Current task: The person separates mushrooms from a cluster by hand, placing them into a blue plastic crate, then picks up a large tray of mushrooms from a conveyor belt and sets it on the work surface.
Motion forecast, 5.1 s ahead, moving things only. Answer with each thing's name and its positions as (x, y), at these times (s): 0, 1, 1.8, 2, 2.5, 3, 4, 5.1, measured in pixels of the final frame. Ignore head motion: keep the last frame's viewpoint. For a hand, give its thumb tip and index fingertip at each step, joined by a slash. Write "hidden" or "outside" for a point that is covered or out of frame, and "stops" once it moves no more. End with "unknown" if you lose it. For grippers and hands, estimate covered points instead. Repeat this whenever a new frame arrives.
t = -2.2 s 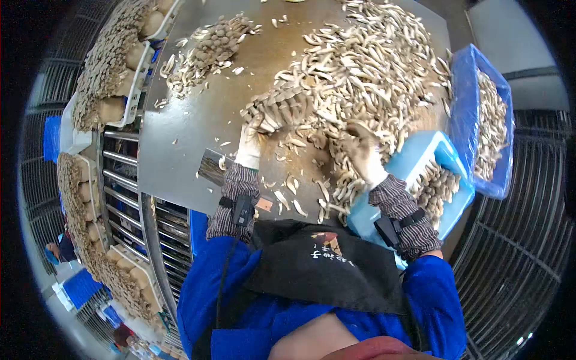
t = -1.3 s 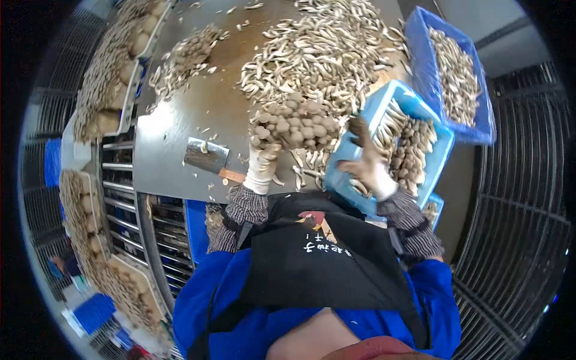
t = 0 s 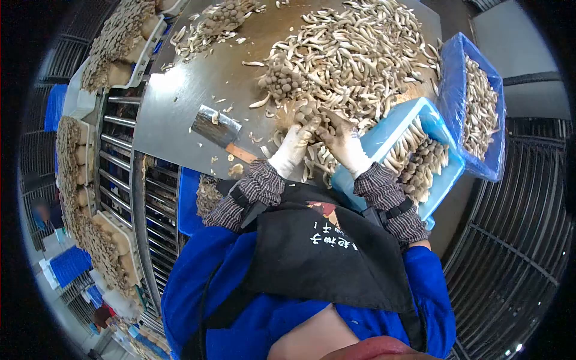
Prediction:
small mushroom cluster: (308, 117) (309, 115) (309, 111) (329, 123) (344, 115) (364, 110) (341, 129) (403, 163)
left hand: (314, 121)/(320, 115) (312, 121)/(310, 103) (323, 132)/(316, 107) (328, 141)/(325, 108) (339, 136)/(329, 104) (330, 128)/(324, 102) (335, 137)/(335, 126) (406, 150)/(420, 144)
right hand: (321, 129)/(326, 111) (327, 132)/(331, 117) (334, 129)/(336, 121) (331, 136)/(342, 106) (346, 124)/(347, 108) (350, 120)/(360, 111) (347, 140)/(350, 140) (387, 165)/(386, 164)

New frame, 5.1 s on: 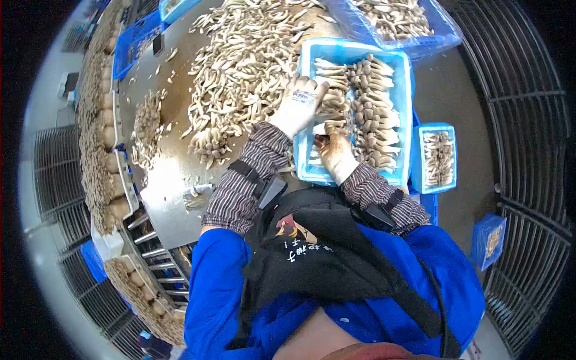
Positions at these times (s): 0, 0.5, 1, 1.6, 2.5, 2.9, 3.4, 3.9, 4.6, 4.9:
large mushroom cluster: (210, 145) (210, 145) (210, 146) (214, 142) (218, 135) (210, 136) (209, 158) (194, 194) (204, 145) (205, 133)
left hand: (318, 102)/(323, 85) (262, 109)/(258, 96) (206, 160)/(183, 158) (190, 153)/(192, 139) (200, 161)/(203, 147) (195, 164)/(196, 150) (190, 180)/(194, 165) (189, 210)/(189, 196) (187, 166)/(188, 151) (193, 153)/(193, 142)
right hand: (326, 125)/(325, 125) (337, 126)/(337, 109) (324, 103)/(320, 87) (215, 141)/(205, 124) (217, 155)/(210, 147) (226, 135)/(221, 123) (218, 136)/(218, 126) (187, 222)/(174, 210) (206, 164)/(202, 155) (210, 153)/(200, 135)

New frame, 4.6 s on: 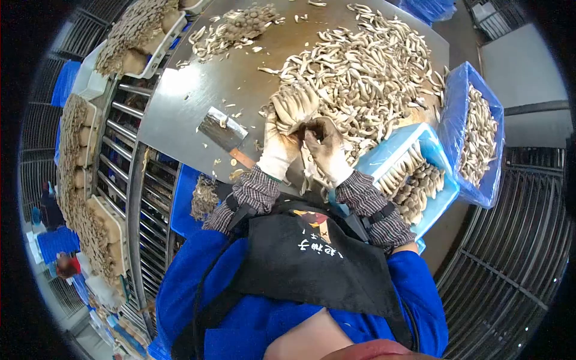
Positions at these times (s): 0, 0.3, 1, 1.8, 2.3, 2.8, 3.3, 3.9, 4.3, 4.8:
large mushroom cluster: (294, 104) (309, 97) (306, 99) (303, 100) (299, 102) (304, 114) (307, 117) (313, 120) (313, 123) (307, 124)
left hand: (276, 109)/(289, 99) (292, 105)/(301, 98) (284, 100)/(300, 92) (291, 107)/(298, 96) (277, 107)/(291, 96) (278, 119)/(297, 108) (282, 115)/(302, 105) (294, 141)/(307, 109) (291, 136)/(307, 114) (291, 120)/(313, 113)
right hand: (305, 132)/(310, 123) (311, 125)/(319, 103) (350, 115)/(353, 106) (328, 120)/(339, 105) (329, 125)/(341, 109) (332, 129)/(337, 117) (334, 123)/(341, 110) (325, 143)/(336, 114) (321, 150)/(333, 116) (345, 139)/(343, 131)

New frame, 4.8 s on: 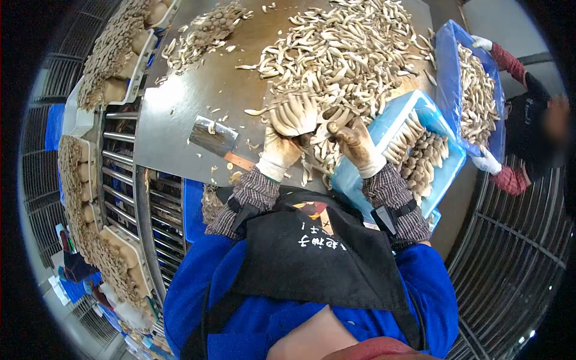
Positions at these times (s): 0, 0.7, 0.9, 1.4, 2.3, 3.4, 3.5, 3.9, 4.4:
large mushroom cluster: (292, 114) (291, 111) (292, 112) (315, 110) (303, 111) (290, 106) (287, 107) (287, 105) (292, 108)
small bunch of mushrooms: (337, 117) (404, 129) (410, 131) hidden hidden hidden hidden hidden hidden
small bunch of mushrooms: hidden hidden hidden hidden (340, 115) (422, 119) (425, 120) (419, 118) (418, 117)
left hand: (275, 114)/(296, 102) (273, 112)/(286, 105) (274, 115)/(287, 107) (302, 113)/(315, 105) (318, 138)/(314, 105) (282, 112)/(293, 105) (279, 112)/(290, 107) (283, 111)/(288, 104) (287, 114)/(291, 105)
right hand: (333, 123)/(329, 115) (404, 126)/(403, 122) (416, 134)/(410, 126) (344, 142)/(354, 116) (326, 125)/(332, 104) (431, 125)/(430, 119) (436, 132)/(433, 125) (419, 121)/(423, 116) (417, 124)/(422, 116)

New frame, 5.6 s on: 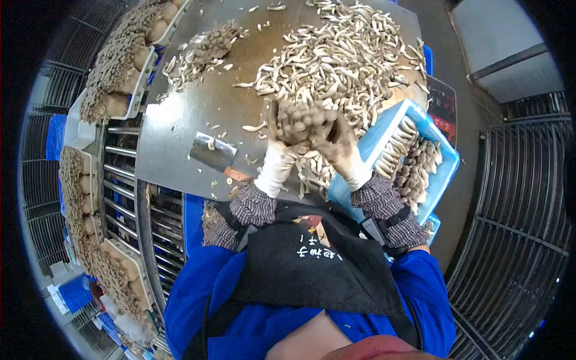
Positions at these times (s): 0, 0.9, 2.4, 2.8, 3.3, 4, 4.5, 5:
large mushroom cluster: (301, 122) (309, 122) (295, 135) (293, 136) (295, 129) (302, 124) (294, 123) (287, 125)
small bunch of mushrooms: hidden (328, 153) (404, 137) (405, 130) (401, 136) hidden hidden hidden
left hand: (305, 151)/(292, 115) (308, 130)/(320, 127) (290, 135)/(295, 128) (288, 136)/(293, 130) (295, 136)/(300, 134) (303, 133)/(302, 118) (294, 127)/(300, 117) (300, 133)/(294, 115)
right hand: (315, 141)/(320, 116) (322, 168)/(329, 145) (407, 148)/(416, 137) (399, 141)/(401, 134) (396, 146)/(398, 140) (312, 146)/(320, 127) (314, 150)/(317, 145) (311, 145)/(307, 134)

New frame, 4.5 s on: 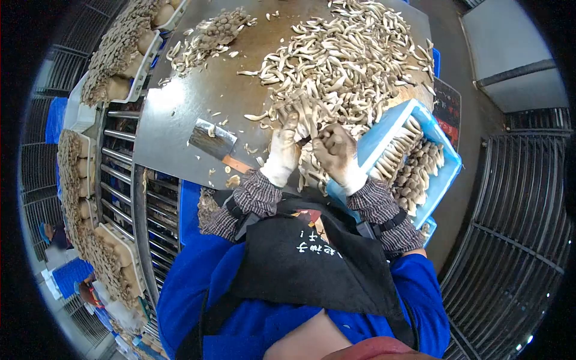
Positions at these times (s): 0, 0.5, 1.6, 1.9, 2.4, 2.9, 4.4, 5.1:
large mushroom cluster: (298, 114) (291, 115) (274, 118) (308, 123) (316, 122) (289, 116) (315, 131) (292, 128)
few mushroom stems: hidden hidden hidden hidden hidden hidden (343, 137) (401, 173)
left hand: (298, 118)/(305, 109) (304, 125)/(298, 106) (273, 125)/(282, 125) (312, 138)/(313, 123) (325, 141)/(312, 110) (277, 119)/(292, 101) (331, 150)/(321, 120) (303, 135)/(299, 123)
right hand: (317, 143)/(320, 138) (315, 138)/(311, 126) (459, 203)/(456, 200) (448, 201)/(452, 202) (331, 139)/(335, 129) (308, 136)/(309, 127) (338, 147)/(339, 137) (405, 174)/(403, 171)

